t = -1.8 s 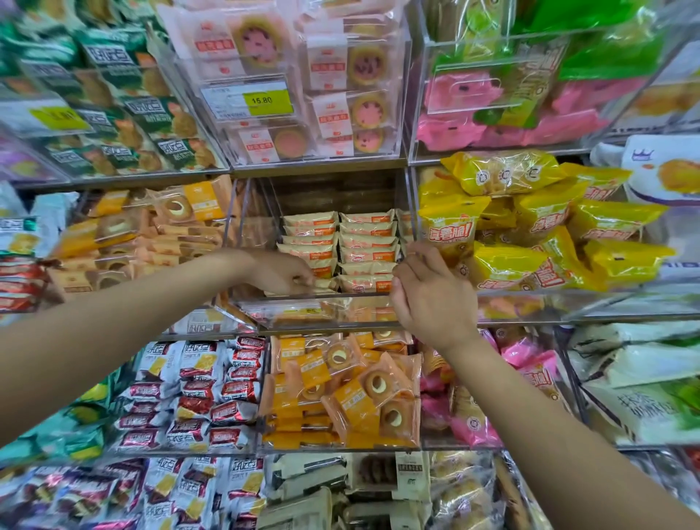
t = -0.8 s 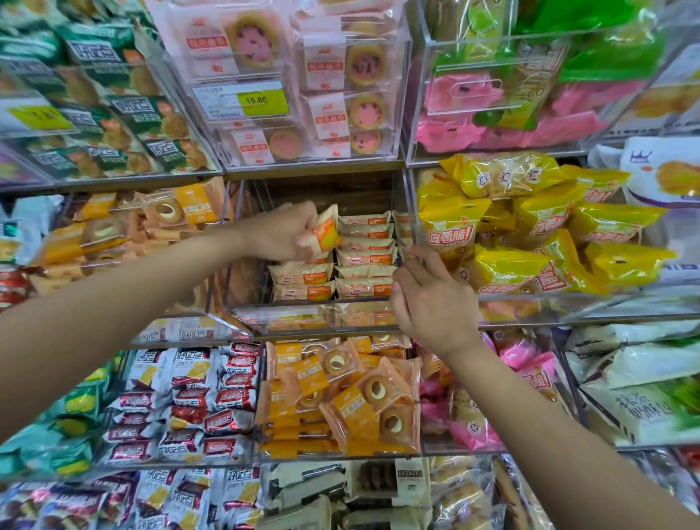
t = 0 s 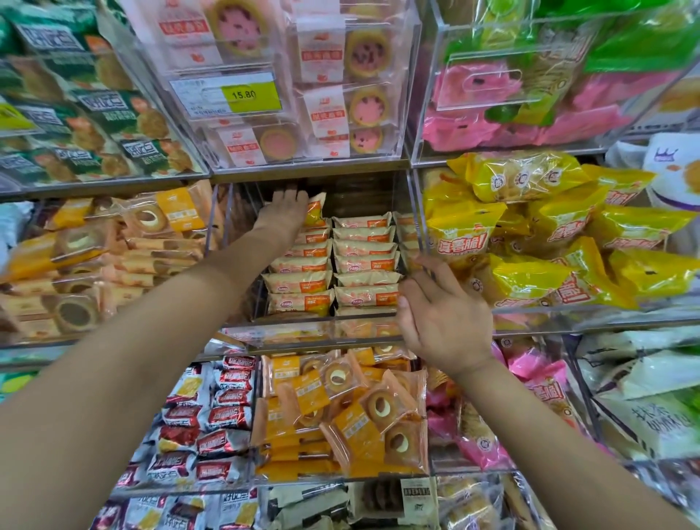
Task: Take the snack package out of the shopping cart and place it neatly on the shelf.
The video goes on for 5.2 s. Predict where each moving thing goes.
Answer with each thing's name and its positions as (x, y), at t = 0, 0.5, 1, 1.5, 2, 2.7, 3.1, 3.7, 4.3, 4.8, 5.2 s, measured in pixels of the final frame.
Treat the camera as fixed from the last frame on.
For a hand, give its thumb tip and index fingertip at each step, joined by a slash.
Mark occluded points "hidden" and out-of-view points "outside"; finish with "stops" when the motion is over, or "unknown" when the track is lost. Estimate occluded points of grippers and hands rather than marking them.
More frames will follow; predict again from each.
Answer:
beige and orange snack package: (311, 209) (294, 213) stops
left hand: (286, 225)/(300, 197) (340, 235)/(344, 229) outside outside outside outside outside outside outside outside outside
right hand: (400, 292)/(409, 294) (401, 294)/(409, 295) outside outside outside outside outside outside outside outside outside

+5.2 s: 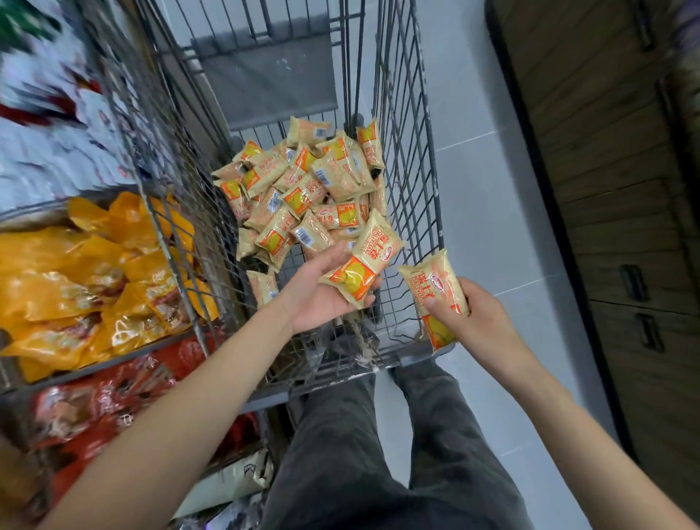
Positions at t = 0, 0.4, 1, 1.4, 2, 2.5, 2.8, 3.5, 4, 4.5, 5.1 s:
beige and orange snack package: (436, 295) (438, 280) (421, 221) hidden hidden hidden hidden hidden hidden hidden hidden
beige and orange snack package: (364, 259) (374, 266) (393, 245) (388, 244) (396, 290) (448, 454) outside outside hidden hidden hidden
beige and orange snack package: (304, 195) (304, 195) (304, 195) (304, 184) (309, 232) (336, 511) outside hidden hidden outside outside
left hand: (353, 244)/(379, 256) (362, 265)/(377, 258) (379, 247)/(389, 230) (304, 195)/(293, 177) (316, 222)/(278, 188) (329, 492)/(292, 508) outside unknown
right hand: (424, 294)/(427, 287) (443, 264)/(430, 262) (378, 229)/(384, 227) (380, 229)/(386, 227) (384, 272)/(393, 264) (428, 468)/(414, 405) outside unknown

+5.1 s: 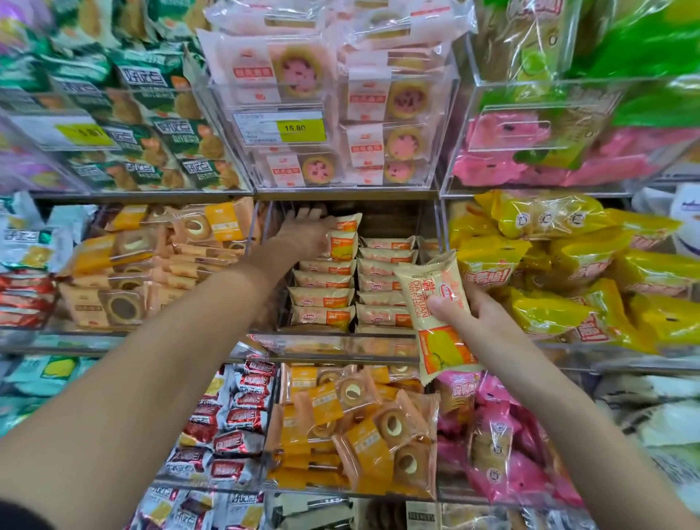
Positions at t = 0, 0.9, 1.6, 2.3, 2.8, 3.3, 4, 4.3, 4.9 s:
beige and orange snack package: (437, 315) (418, 345) (432, 324) (336, 266) (328, 274) (330, 273) (345, 328) hidden hidden
left hand: (324, 240)/(333, 220) (434, 298)/(410, 306) (404, 309)/(391, 298) (331, 271)/(331, 247) (315, 266)/(329, 250) (321, 273)/(327, 258) (462, 508)/(485, 524) outside unknown
right hand: (423, 292)/(434, 281) (400, 337)/(424, 298) (429, 324)/(447, 288) (418, 306)/(419, 304) (420, 307)/(419, 304) (420, 307)/(418, 306) (577, 505)/(558, 503) outside unknown

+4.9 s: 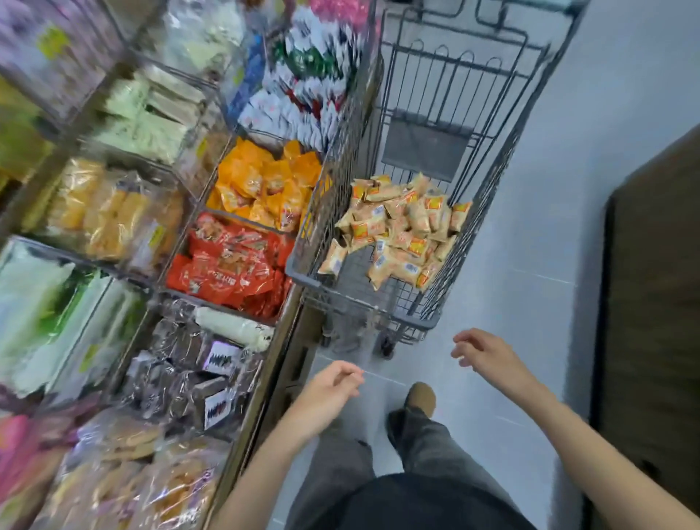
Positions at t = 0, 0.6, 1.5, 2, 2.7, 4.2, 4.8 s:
beige and orange snack package: hidden hidden (420, 243) (435, 255) (431, 261) hidden hidden
beige and orange snack package: hidden (411, 230) (411, 230) (418, 241) (417, 232) (413, 282) (412, 277)
beige and orange snack package: hidden (430, 264) (430, 264) (430, 264) hidden (426, 274) (409, 249)
left hand: (357, 374)/(365, 377) (355, 239)/(350, 235) (415, 255)/(417, 248) (406, 242)/(413, 228) (408, 240)/(421, 224) (422, 263)/(431, 259) (409, 248)/(405, 242)
right hand: (460, 348)/(451, 347) (421, 264)/(414, 260) (419, 233)/(414, 236) (438, 244)/(431, 245) (439, 247)/(437, 246) (408, 275)/(426, 270) (404, 268)/(422, 262)

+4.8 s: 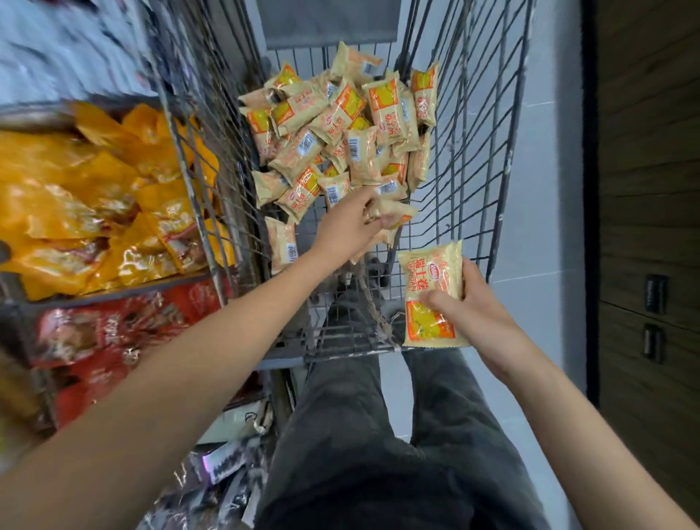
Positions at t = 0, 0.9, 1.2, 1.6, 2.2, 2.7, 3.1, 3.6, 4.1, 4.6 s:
beige and orange snack package: (433, 295) outside outside outside outside outside outside outside outside outside
beige and orange snack package: (389, 211) outside outside outside hidden outside hidden hidden hidden hidden
left hand: (393, 217)/(380, 204) outside outside outside outside outside outside outside outside outside
right hand: (418, 288)/(434, 255) outside outside outside outside outside outside outside outside outside

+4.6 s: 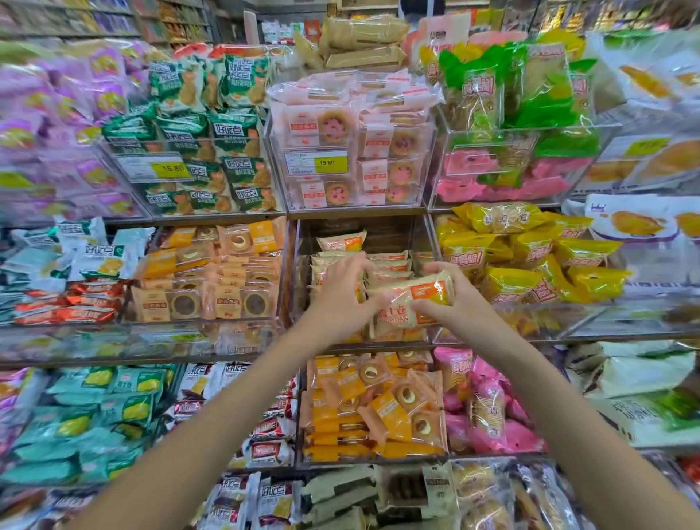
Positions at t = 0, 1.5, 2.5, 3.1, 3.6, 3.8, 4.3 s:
beige and orange snack package: (411, 302) (347, 302) hidden hidden hidden hidden hidden
left hand: (394, 292)/(383, 271) (333, 308)/(334, 300) outside outside outside outside outside
right hand: (407, 301)/(419, 267) (409, 291)/(411, 297) outside unknown

